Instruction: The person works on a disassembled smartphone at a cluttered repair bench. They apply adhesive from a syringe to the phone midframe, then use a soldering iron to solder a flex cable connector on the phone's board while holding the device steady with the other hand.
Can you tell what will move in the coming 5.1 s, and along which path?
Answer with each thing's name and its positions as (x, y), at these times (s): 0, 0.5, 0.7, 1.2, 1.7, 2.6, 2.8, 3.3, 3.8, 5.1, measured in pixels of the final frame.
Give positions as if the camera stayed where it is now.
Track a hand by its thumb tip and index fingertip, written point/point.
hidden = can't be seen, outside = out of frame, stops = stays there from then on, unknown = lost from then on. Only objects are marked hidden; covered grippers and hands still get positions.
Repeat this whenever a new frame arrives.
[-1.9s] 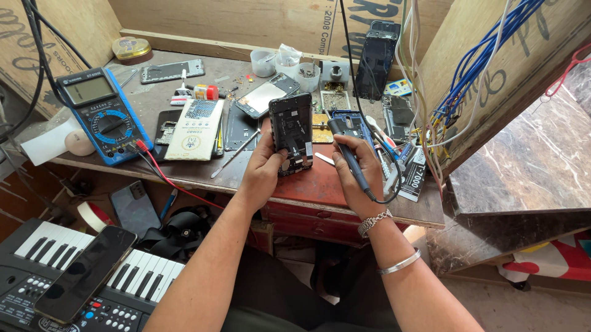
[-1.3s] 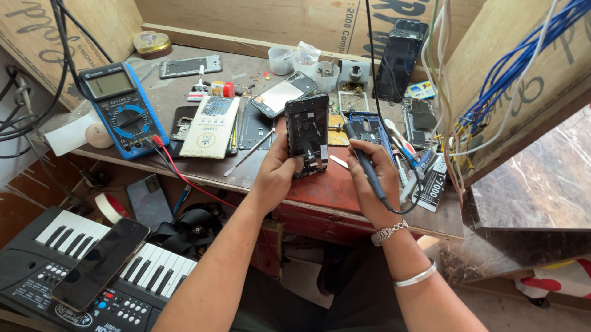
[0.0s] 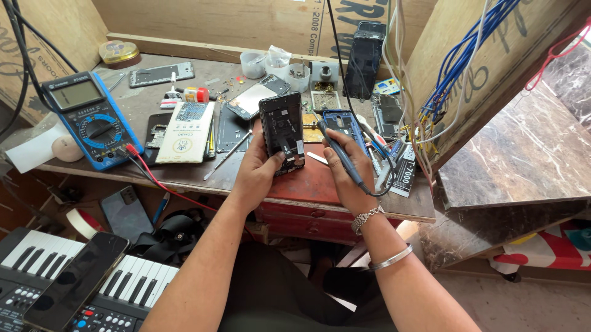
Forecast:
left hand: (283, 153)/(283, 129) (283, 156)/(274, 115) (284, 155)/(277, 117) (283, 155)/(273, 116) (284, 155)/(272, 114) (283, 154)/(271, 111) (283, 156)/(272, 115) stops

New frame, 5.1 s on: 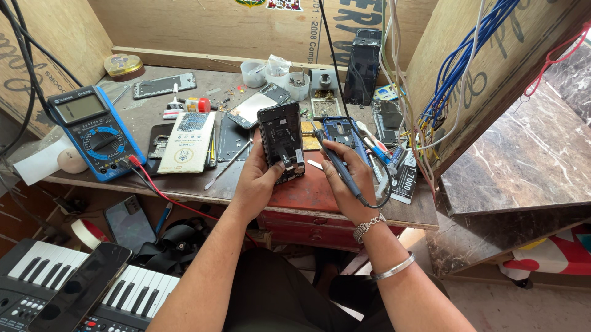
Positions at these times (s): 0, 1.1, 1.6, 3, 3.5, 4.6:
left hand: (284, 165)/(274, 125) (284, 165)/(278, 129) (284, 165)/(274, 126) (277, 170)/(278, 143) stops

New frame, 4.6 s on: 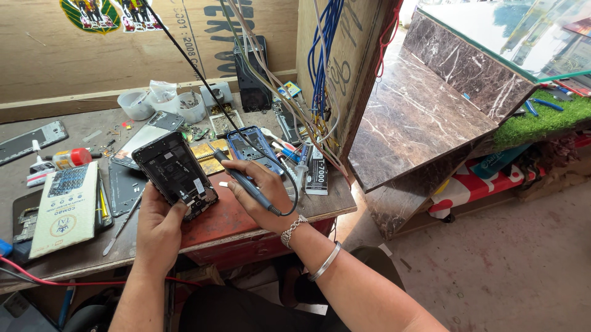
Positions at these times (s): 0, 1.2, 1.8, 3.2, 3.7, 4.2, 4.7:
black disassembled smartphone: (175, 174) (178, 173) (183, 169) stops
dark-handled soldering iron: (246, 184) (246, 182) (244, 154) (227, 117) (225, 114) (226, 105) (232, 110)
left hand: (185, 201)/(176, 172) (187, 200)/(179, 173) (192, 194)/(181, 164) (197, 188)/(188, 166) stops
right hand: (230, 183)/(225, 162) (231, 182)/(226, 161) (231, 159)/(229, 140) (230, 120)/(219, 114) (227, 118)/(217, 113) (216, 111)/(224, 101) (220, 112)/(229, 106)

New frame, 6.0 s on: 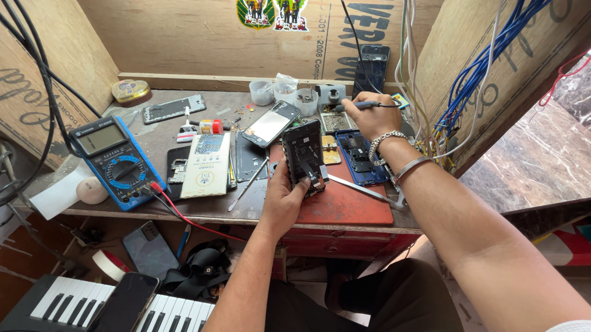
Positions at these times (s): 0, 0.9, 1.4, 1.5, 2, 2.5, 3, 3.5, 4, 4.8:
dark-handled soldering iron: (363, 105) (410, 166) (405, 199) (403, 200) (394, 197) (398, 189) (401, 188) (400, 200) (393, 182) (342, 136)
left hand: (309, 178)/(307, 159) (306, 178)/(304, 159) (303, 179)/(300, 153) (303, 179)/(301, 153) (301, 180)/(299, 153) (301, 176)/(300, 154) (302, 177)/(299, 153) (296, 183)/(299, 164) (296, 192)/(297, 166) (297, 189)/(299, 165)
right hand: (344, 102)/(353, 110) (406, 162)/(391, 147) (395, 189)/(385, 181) (391, 187)/(382, 180) (373, 193)/(377, 179) (378, 189)/(380, 178) (370, 189)/(377, 175) (370, 200)/(378, 194) (377, 180)/(380, 163) (310, 156)/(327, 115)

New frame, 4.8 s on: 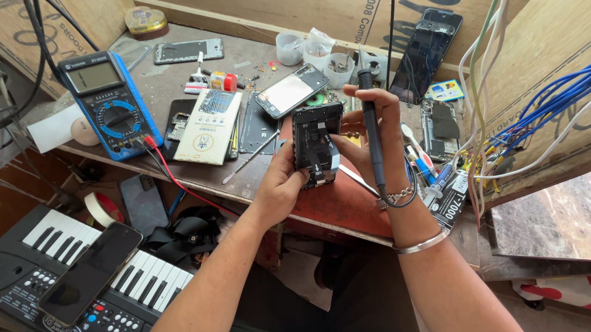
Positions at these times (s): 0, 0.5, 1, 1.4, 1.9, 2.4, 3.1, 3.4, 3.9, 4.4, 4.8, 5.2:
small solder wire spool: hidden hidden hidden hidden (291, 152) (291, 152) (291, 152) (291, 152) (291, 152) (291, 152) (286, 154) (271, 180)
left hand: (306, 173)/(314, 146) (305, 172)/(313, 146) (306, 171)/(314, 146) (309, 170)/(313, 146) (305, 154)/(295, 120) (316, 137)/(304, 109) (312, 121)/(304, 108) (311, 122)/(304, 109) (310, 134)/(304, 108) (273, 153)/(274, 125) (281, 150)/(285, 131) (267, 174)/(265, 150)
right hand: (327, 140)/(359, 96) (325, 126)/(355, 88) stops

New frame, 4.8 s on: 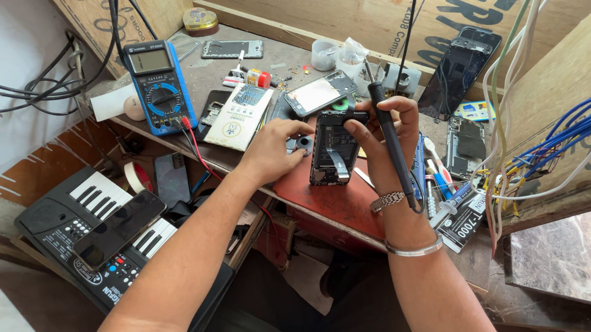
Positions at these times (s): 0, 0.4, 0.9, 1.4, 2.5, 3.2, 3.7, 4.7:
dark-handled soldering iron: (391, 138) (391, 138) (394, 141) (395, 143) (394, 143) (381, 199) (367, 193) (403, 210)
small solder wire spool: (303, 145) (284, 161) (297, 179) (286, 175) (307, 168) stops
left hand: (303, 149)/(309, 132) (286, 168)/(287, 145) (305, 191)/(309, 169) (305, 191)/(302, 173) (324, 181)/(315, 160) stops
right hand: (348, 124)/(379, 104) (349, 125)/(380, 105) (350, 129)/(383, 112) (350, 130)/(386, 116) (352, 132)/(386, 116) (347, 178)/(375, 172) (338, 183)/(352, 173) (379, 195)/(388, 183)

